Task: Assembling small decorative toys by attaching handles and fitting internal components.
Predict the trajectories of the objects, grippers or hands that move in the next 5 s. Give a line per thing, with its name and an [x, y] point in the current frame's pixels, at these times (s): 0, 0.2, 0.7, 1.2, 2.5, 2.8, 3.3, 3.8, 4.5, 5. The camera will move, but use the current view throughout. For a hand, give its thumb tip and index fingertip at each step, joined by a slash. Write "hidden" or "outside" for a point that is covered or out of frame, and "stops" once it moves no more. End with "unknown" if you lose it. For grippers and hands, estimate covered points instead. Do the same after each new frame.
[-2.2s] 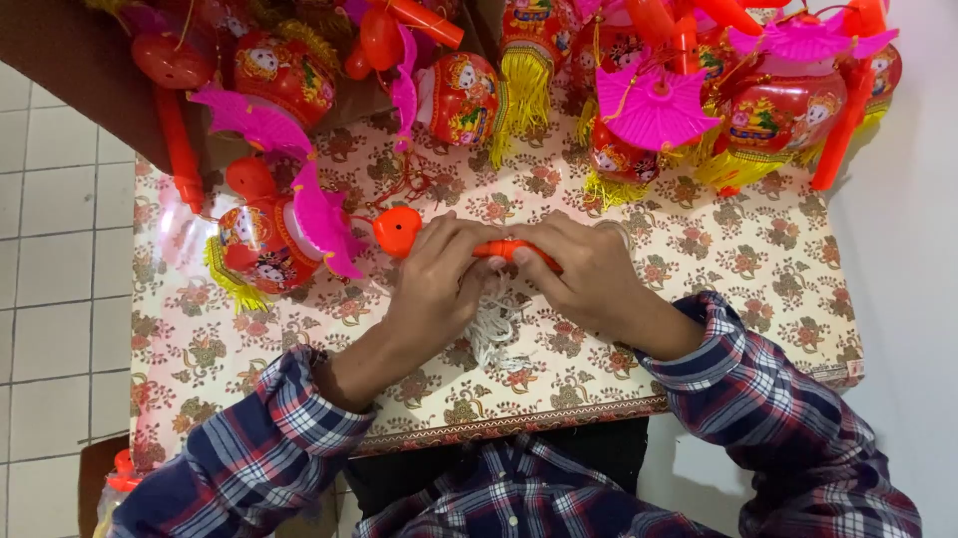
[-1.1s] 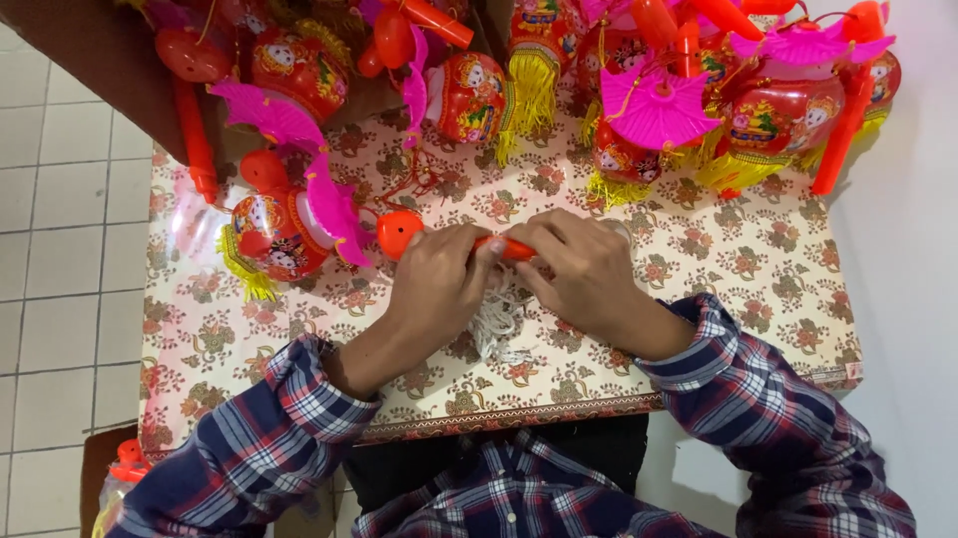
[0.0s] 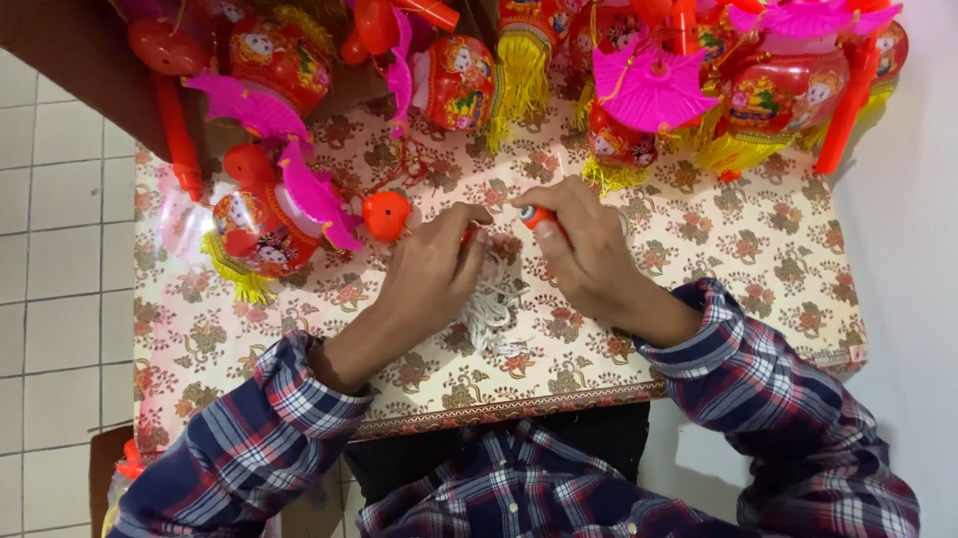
orange handle tube: [540, 221] [577, 220] [639, 205] [654, 212] [540, 238] [524, 221] [541, 216] [544, 228] [546, 223] [538, 233]
orange handle cap: [470, 233] [466, 243] [469, 248] [475, 254] [491, 243] [486, 234] [476, 242] [489, 242] [486, 236] [490, 243]
blue and white battery: [528, 214] [570, 209] [603, 226] stops
left hand: [483, 240]/[489, 229] [478, 245]/[487, 231] [485, 242]/[488, 235] [497, 247]/[495, 239] [504, 261]/[499, 226] [488, 247]/[494, 216] [497, 246]/[490, 224] [488, 251]/[500, 234] [494, 249]/[493, 218] [500, 247]/[502, 229]
right hand: [546, 222]/[514, 202] [582, 206]/[556, 203] [615, 234]/[588, 215] [632, 216]/[629, 202] [522, 252]/[537, 224] [491, 235]/[500, 218] [510, 238]/[489, 222] [505, 251]/[488, 255] [509, 236]/[526, 207] [523, 246]/[544, 219]

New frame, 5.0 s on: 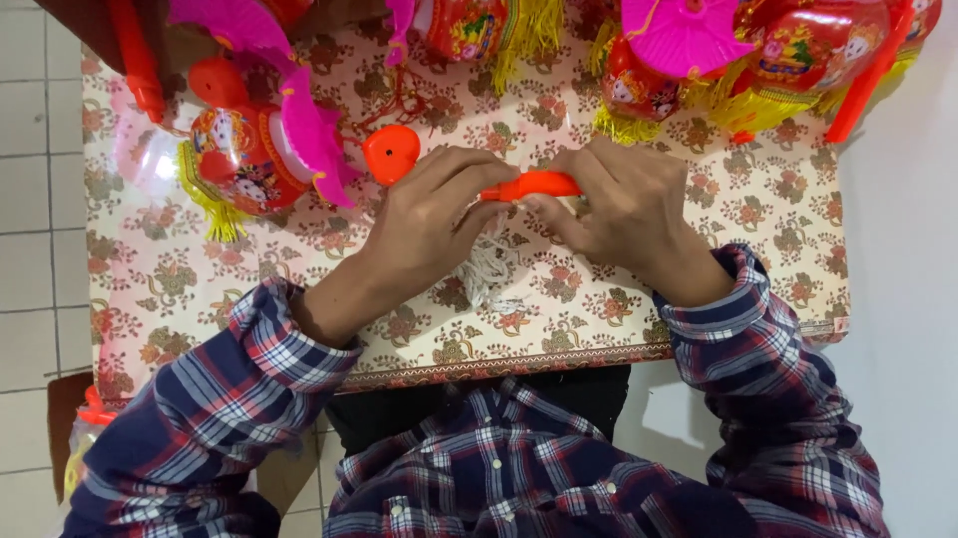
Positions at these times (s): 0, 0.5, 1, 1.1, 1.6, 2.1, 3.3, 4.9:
red toy lantern with pink roof: [251, 157] [251, 157] [251, 157] [251, 157] [251, 157] [251, 157] [266, 160] outside
orange handle tube: [551, 184] [543, 185] [547, 186] [551, 183] [552, 181] [536, 188] [519, 195] hidden
orange handle cap: [500, 191] [495, 180] [499, 187] [497, 182] [495, 179] [497, 181] [476, 175] hidden
left hand: [509, 196]/[514, 176] [499, 186]/[506, 162] [506, 194]/[511, 168] [504, 193]/[509, 168] [503, 188]/[508, 162] [500, 188]/[509, 164] [267, 195]/[227, 87] outside
right hand: [532, 197]/[556, 170] [528, 193]/[544, 168] [544, 191]/[542, 161] [526, 209]/[547, 164] [521, 214]/[533, 154] [540, 180]/[525, 195] [525, 201]/[505, 185] unknown

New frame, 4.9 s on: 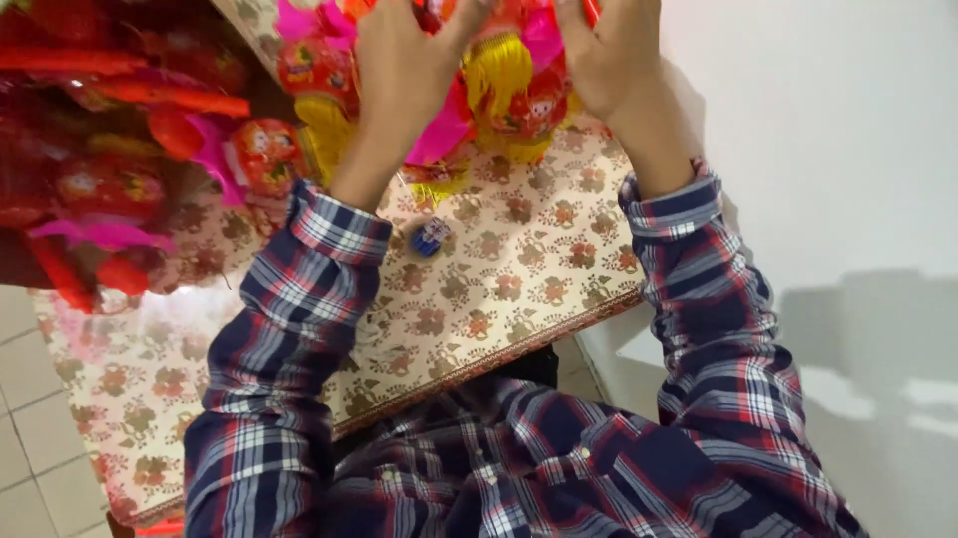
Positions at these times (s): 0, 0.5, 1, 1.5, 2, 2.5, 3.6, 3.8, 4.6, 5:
red toy lantern with pink roof: [494, 22] [461, 63] [426, 105] [390, 149] stops
red toy lantern with pink roof: [266, 157] [266, 157] [266, 157] [266, 157] [255, 186] [242, 241] [318, 255] [331, 259] [323, 251] [323, 251]
orange handle tube: [180, 96] [180, 96] hidden hidden hidden hidden [240, 268] [253, 279] [276, 328] [275, 322]
orange handle cap: hidden hidden hidden hidden hidden hidden [257, 243] [269, 257] [298, 316] [310, 309]

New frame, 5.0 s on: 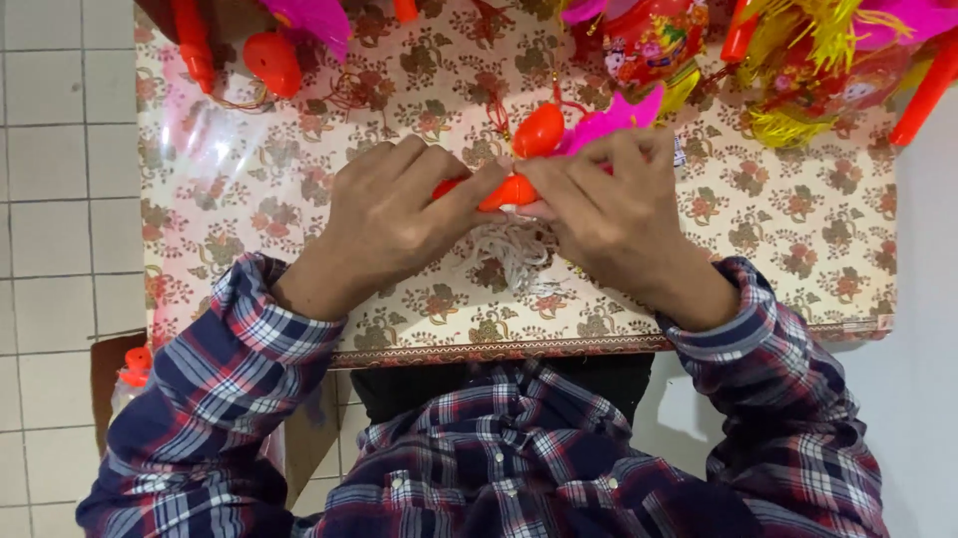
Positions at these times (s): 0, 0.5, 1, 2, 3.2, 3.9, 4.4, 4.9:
orange handle tube: [467, 190] [468, 185] [473, 191] [473, 191] [457, 180] [391, 166] [446, 139] [466, 150]
orange handle cap: [521, 190] [520, 182] [528, 183] [525, 186] [528, 185] [492, 203] [469, 215] [469, 215]
blue and white battery: [672, 157] [672, 157] [672, 157] [672, 157] [672, 157] [672, 157] [672, 157] [677, 104]
blue and white battery: [671, 145] [671, 145] [671, 145] [671, 145] [671, 145] [671, 145] [671, 145] [674, 97]
left hand: [507, 211]/[490, 167] [490, 185]/[478, 172] [506, 203]/[484, 172] [493, 192]/[472, 177] [471, 206]/[460, 174] [390, 198]/[406, 135] [439, 158]/[448, 99] [476, 163]/[478, 115]
right hand: [513, 202]/[522, 160] [511, 193]/[522, 160] [521, 190]/[524, 163] [521, 192]/[524, 163] [515, 204]/[519, 171] [462, 248]/[450, 247] [655, 109]/[687, 117] [670, 107]/[685, 92]

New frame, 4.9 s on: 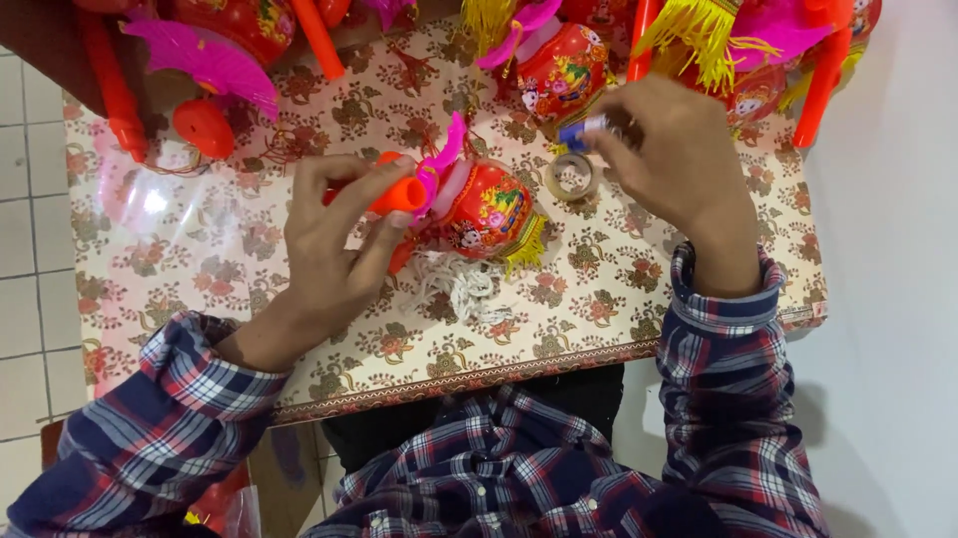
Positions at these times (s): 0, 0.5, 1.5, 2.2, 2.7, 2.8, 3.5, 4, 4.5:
orange handle tube: [392, 194] [405, 217] [424, 236] [381, 201] [382, 197] [388, 198] [392, 193] [413, 216] [395, 214]
orange handle cap: [401, 257] hidden hidden hidden hidden hidden [439, 184] [430, 213] [439, 211]
blue and white battery: [584, 134] [471, 231] hidden hidden hidden hidden hidden hidden hidden
blue and white battery: [579, 129] [551, 161] [469, 253] [383, 201] [388, 201] [395, 204] [400, 194] hidden hidden
left hand: [404, 206]/[399, 161] [432, 225]/[432, 191] [448, 256]/[455, 223] [380, 201]/[394, 169] [380, 204]/[392, 172] [384, 208]/[399, 177] [388, 216]/[392, 172] [405, 223]/[420, 201] [414, 244]/[389, 195]
right hand: [584, 135]/[596, 121] [485, 251]/[494, 229] [479, 276]/[493, 262] [395, 264]/[393, 266] [418, 267]/[395, 236] [424, 267]/[399, 245] [451, 192]/[447, 182] [443, 219]/[436, 212] [452, 214]/[449, 198]

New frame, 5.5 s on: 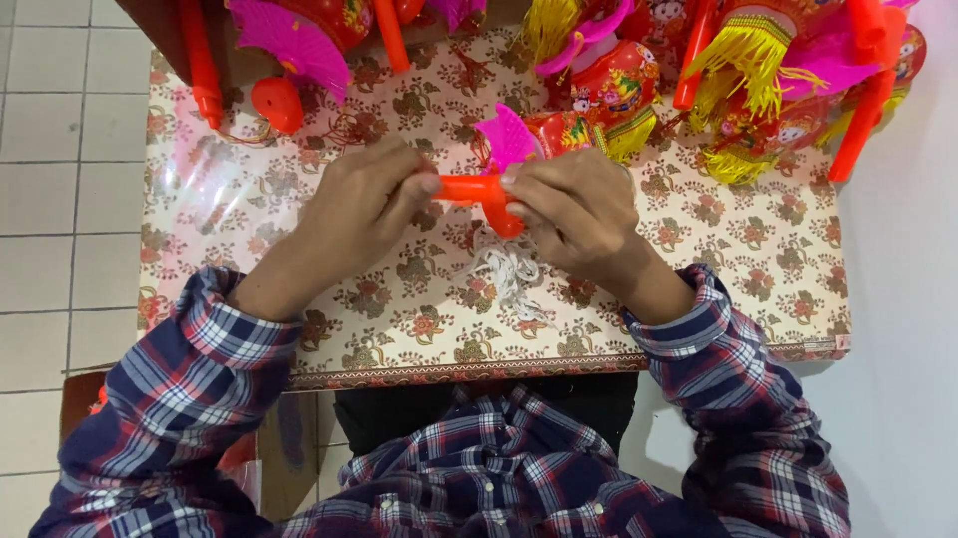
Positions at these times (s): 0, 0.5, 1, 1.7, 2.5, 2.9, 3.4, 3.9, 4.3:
red toy lantern with pink roof: [557, 138] [557, 138] [557, 138] [557, 138] [557, 138] [544, 172] [531, 130] stops
orange handle tube: [457, 188] [460, 196] [450, 205] [453, 204] [435, 168] [384, 116] [382, 119] [387, 119] [392, 128]
orange handle cap: [498, 188] [496, 197] [488, 199] [488, 200] [489, 163] [402, 60] [378, 47] [398, 56] [397, 76]
left hand: [438, 183]/[428, 194] [445, 190]/[437, 203] [441, 214]/[447, 197] [450, 210]/[436, 214] [425, 166]/[419, 153] [379, 145]/[407, 118] [377, 126]/[402, 84] [387, 137]/[410, 122] [389, 133]/[422, 110]
right hand: [508, 200]/[502, 183] [502, 203]/[495, 190] [496, 205]/[491, 194] [495, 209]/[489, 198] [554, 170]/[548, 102] [523, 214]/[516, 121] [575, 113]/[566, 80] [573, 120]/[572, 75] [568, 121]/[567, 86]

